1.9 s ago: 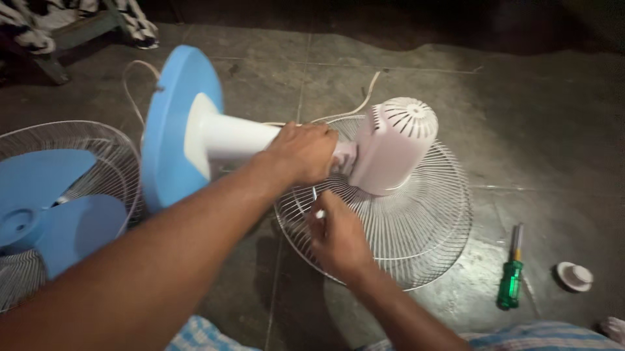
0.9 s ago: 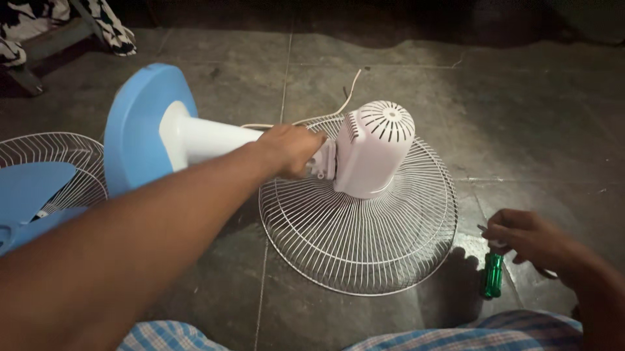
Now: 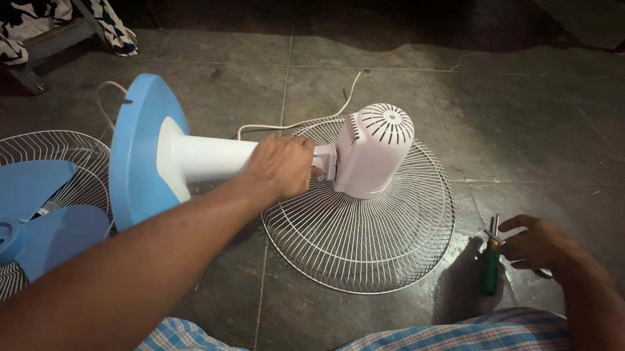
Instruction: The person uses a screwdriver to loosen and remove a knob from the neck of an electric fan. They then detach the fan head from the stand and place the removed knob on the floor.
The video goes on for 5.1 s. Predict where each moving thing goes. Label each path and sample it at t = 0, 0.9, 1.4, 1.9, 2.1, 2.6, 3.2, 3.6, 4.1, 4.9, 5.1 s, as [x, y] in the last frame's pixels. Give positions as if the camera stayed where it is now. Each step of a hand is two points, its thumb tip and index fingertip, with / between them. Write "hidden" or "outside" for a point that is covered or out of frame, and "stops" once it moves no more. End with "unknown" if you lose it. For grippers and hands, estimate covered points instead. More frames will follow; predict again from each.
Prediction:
white ribbed knob with metal bolt: [496, 239] [500, 236] [492, 232] [461, 200] [438, 184] [430, 176] [434, 187] [452, 197] [475, 190] [486, 183] [496, 179]
left hand: [316, 170]/[304, 154] [306, 195]/[309, 146] [443, 237]/[441, 188] [479, 217]/[459, 188] [453, 194]/[438, 170] [443, 201]/[421, 163] [440, 214]/[431, 177] [448, 221]/[458, 195] [467, 217]/[449, 183] [493, 175]/[477, 142] [502, 178]/[477, 148]
right hand: [500, 247]/[501, 233] [498, 242]/[501, 236] [493, 227]/[493, 229] [485, 199]/[473, 196] [467, 203]/[447, 192] [470, 191]/[455, 180] [460, 198]/[433, 179] [475, 192]/[441, 180] [492, 199]/[485, 185] [499, 207]/[482, 186] [518, 205]/[504, 166]

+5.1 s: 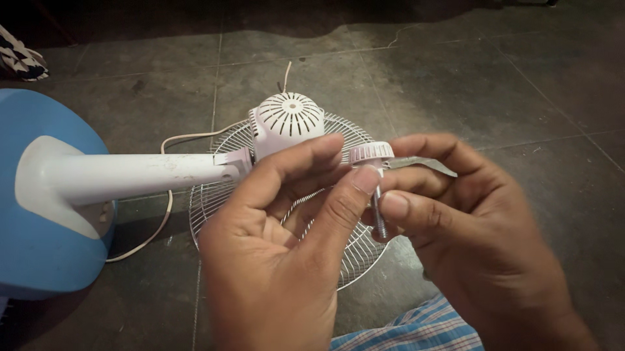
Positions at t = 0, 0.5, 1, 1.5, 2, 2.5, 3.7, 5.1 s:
white ribbed knob with metal bolt: [374, 174] [416, 174] [444, 171] [446, 181] [442, 215] [458, 218] [465, 224] hidden
left hand: [366, 176]/[345, 142] [407, 186]/[397, 153] [455, 203]/[436, 159] [453, 196]/[435, 174] [440, 220]/[439, 208] [457, 215]/[455, 213] [477, 232]/[451, 200] [248, 224]/[233, 202]
right hand: [404, 200]/[392, 154] [440, 185]/[429, 150] [465, 178]/[455, 156] [462, 183]/[455, 177] [449, 209]/[449, 212] [461, 204]/[462, 217] [470, 201]/[494, 206] [518, 121]/[391, 142]

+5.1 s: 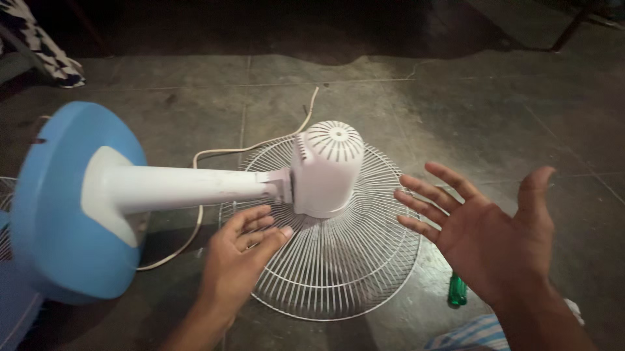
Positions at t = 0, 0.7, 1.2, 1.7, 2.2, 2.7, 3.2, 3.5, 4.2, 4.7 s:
blue and white table fan: [237, 186] [240, 186] [233, 186] [226, 186] [235, 185] [223, 185] [237, 190] [248, 190] stops
left hand: [284, 236]/[266, 214] [247, 204]/[249, 201] [255, 192]/[259, 182] [252, 190]/[262, 185] [256, 204]/[250, 188] [274, 214]/[277, 189] [258, 212]/[219, 189] [261, 214]/[223, 196] [234, 247]/[218, 220] [240, 241]/[204, 224]
right hand: [550, 165]/[424, 171] [471, 170]/[371, 195] [256, 161]/[252, 144] [247, 167]/[259, 172] [244, 155]/[257, 162] [246, 229]/[250, 201] [387, 253]/[412, 252] [410, 267]/[392, 239] [384, 234]/[417, 228] [320, 261]/[347, 234]

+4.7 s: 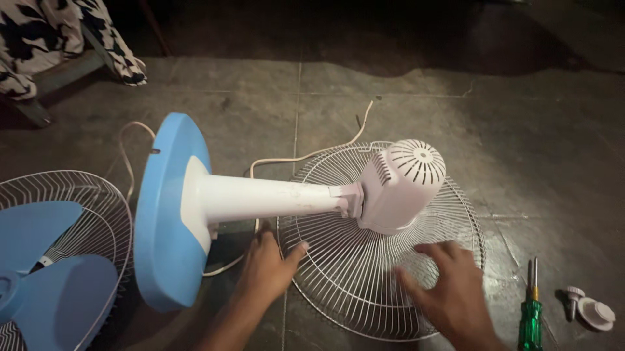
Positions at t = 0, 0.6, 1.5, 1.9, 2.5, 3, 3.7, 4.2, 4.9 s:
blue and white table fan: [312, 198] [313, 196] [303, 190] [302, 189] [317, 187] [311, 189] stops
left hand: [306, 246]/[271, 225] [309, 240]/[279, 230] [319, 244]/[271, 209] [324, 243]/[274, 204] [340, 216]/[339, 168] [301, 227]/[291, 215] [311, 213]/[282, 180] [303, 229]/[279, 161] [280, 171]/[257, 177]
right hand: [388, 275]/[413, 251] [366, 339]/[390, 247] [362, 340]/[365, 261] [374, 273]/[384, 259] [407, 232]/[428, 198] [379, 233]/[384, 197] [377, 242]/[394, 195] [371, 242]/[395, 200] [361, 249]/[396, 201]

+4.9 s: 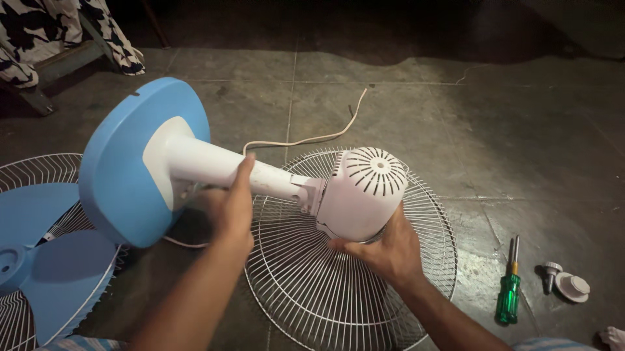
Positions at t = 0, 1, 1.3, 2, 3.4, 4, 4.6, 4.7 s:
blue and white table fan: [276, 182] [326, 117] [323, 126] [302, 134] [314, 140] stops
white slotted plastic oscillation pin: hidden hidden hidden [391, 206] [388, 191] stops
left hand: [250, 163]/[229, 169] [318, 104]/[321, 114] [318, 117]/[314, 117] [297, 125]/[301, 139] [375, 176]/[331, 153] [372, 174]/[335, 154] stops
right hand: [331, 245]/[373, 195] [350, 186]/[396, 172] [342, 184]/[389, 173] [331, 235]/[375, 195] [375, 195]/[395, 191] [377, 194]/[396, 194] [377, 191]/[394, 190] [382, 189]/[393, 186]

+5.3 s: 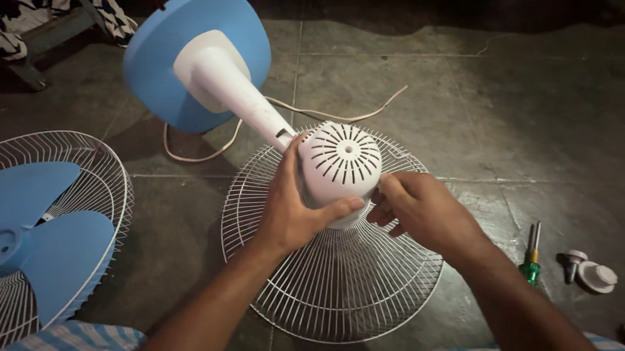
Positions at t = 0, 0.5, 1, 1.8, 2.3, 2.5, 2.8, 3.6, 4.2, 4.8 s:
blue and white table fan: [273, 127] [275, 120] [276, 125] [278, 127] [276, 127] [277, 125] [279, 124] [279, 117] [297, 116] [297, 116]
white slotted plastic oscillation pin: [379, 190] [381, 189] [382, 186] [382, 197] [389, 194] [389, 193] [421, 196] [506, 205] [488, 208] [439, 179]
left hand: [357, 207]/[300, 132] [361, 211]/[295, 134] [361, 211]/[300, 132] [361, 219]/[298, 139] [358, 213]/[302, 137] [358, 213]/[300, 135] [361, 214]/[305, 135] [363, 206]/[279, 125] [438, 215]/[431, 193] [416, 187]/[412, 156]
right hand: [380, 174]/[372, 201] [386, 179]/[376, 206] [396, 161]/[378, 206] [388, 187]/[384, 210] [403, 188]/[388, 197] [403, 180]/[388, 197] [386, 180]/[383, 192] [514, 191]/[510, 184] [542, 207]/[530, 183] [470, 212]/[474, 189]

